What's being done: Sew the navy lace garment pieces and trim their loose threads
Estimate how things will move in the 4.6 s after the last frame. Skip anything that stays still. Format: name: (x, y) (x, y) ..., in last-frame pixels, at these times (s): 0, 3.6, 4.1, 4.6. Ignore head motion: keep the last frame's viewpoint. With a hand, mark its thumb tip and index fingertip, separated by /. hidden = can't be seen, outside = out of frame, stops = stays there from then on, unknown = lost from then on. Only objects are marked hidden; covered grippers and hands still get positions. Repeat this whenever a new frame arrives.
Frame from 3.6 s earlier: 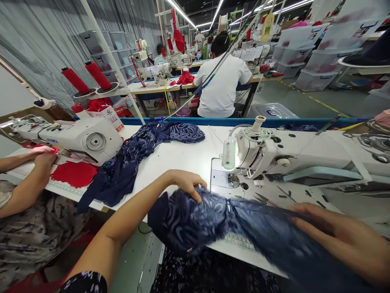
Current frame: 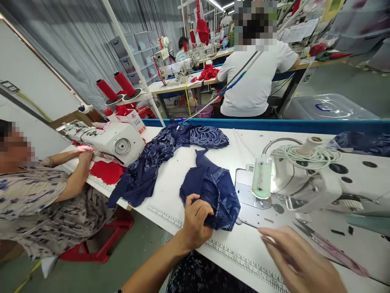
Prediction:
navy lace garment piece: (210, 194) (223, 211) (213, 208) (213, 209)
left hand: (206, 218)/(212, 217) (224, 215)/(224, 209) (208, 207)/(214, 206) (220, 224)/(217, 199)

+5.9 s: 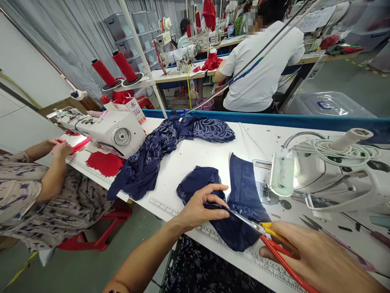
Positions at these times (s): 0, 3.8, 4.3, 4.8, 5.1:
navy lace garment piece: (225, 203) (235, 207) (240, 208) stops
red and yellow handled scissors: (262, 230) hidden outside stops
pink thread snips: (335, 242) (335, 242) (335, 242) (331, 246) (277, 260)
left hand: (231, 216)/(229, 189) (233, 206)/(232, 207) (248, 210)/(245, 216) (252, 231)/(248, 229) (241, 237)/(262, 241)

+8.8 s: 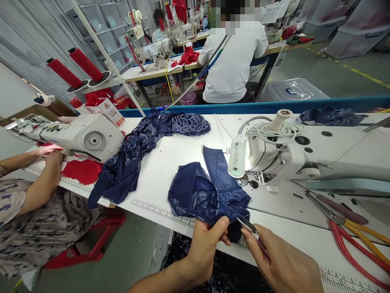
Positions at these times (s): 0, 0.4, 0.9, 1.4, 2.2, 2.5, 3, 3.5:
pink thread snips: (254, 234) (253, 236) (254, 235) (254, 235) (246, 240) (246, 239) (246, 238) (240, 235)
left hand: (230, 216)/(225, 233) (230, 219)/(224, 231) (232, 221)/(232, 225) (230, 219)/(228, 229) (224, 213)/(221, 230) (224, 214)/(221, 229) (226, 216)/(224, 231) (230, 216)/(229, 235)
right hand: (247, 234)/(252, 230) (246, 235)/(250, 231) (246, 233)/(251, 230) (246, 231)/(243, 217) (240, 238)/(241, 230) (241, 237)/(243, 229) (242, 238)/(244, 228) (237, 236)/(243, 232)

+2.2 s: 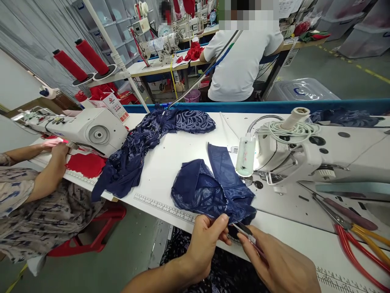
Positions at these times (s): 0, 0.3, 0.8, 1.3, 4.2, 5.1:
pink thread snips: (252, 239) (252, 238) (252, 237) (246, 234) (281, 225) (281, 225)
left hand: (228, 212)/(224, 228) (228, 213)/(224, 227) (231, 214)/(227, 229) (235, 215)/(232, 233) (227, 217)/(223, 223) (223, 214)/(222, 217)

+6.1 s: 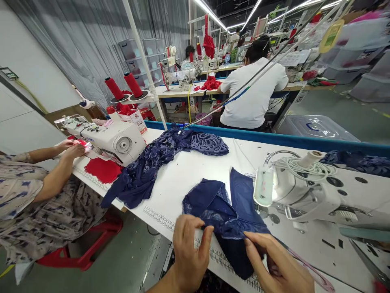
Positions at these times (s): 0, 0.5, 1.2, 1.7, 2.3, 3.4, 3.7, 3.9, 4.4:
thin dark stick: hidden hidden hidden hidden hidden (257, 236) (258, 271) (253, 259) (254, 254)
left hand: (209, 228)/(211, 227) (234, 232)/(233, 223) (239, 246)/(238, 242) (243, 253)/(242, 251) (239, 260)/(231, 256) (225, 229)/(228, 235) (227, 227)/(230, 237) (233, 236)/(236, 239) (231, 236)/(234, 238)
right hand: (249, 242)/(246, 236) (245, 242)/(243, 236) (240, 235)/(242, 249) (245, 244)/(236, 233) (238, 244)/(233, 247) (243, 232)/(240, 239) (247, 251)/(240, 242) (244, 243)/(238, 236) (249, 247)/(250, 256)

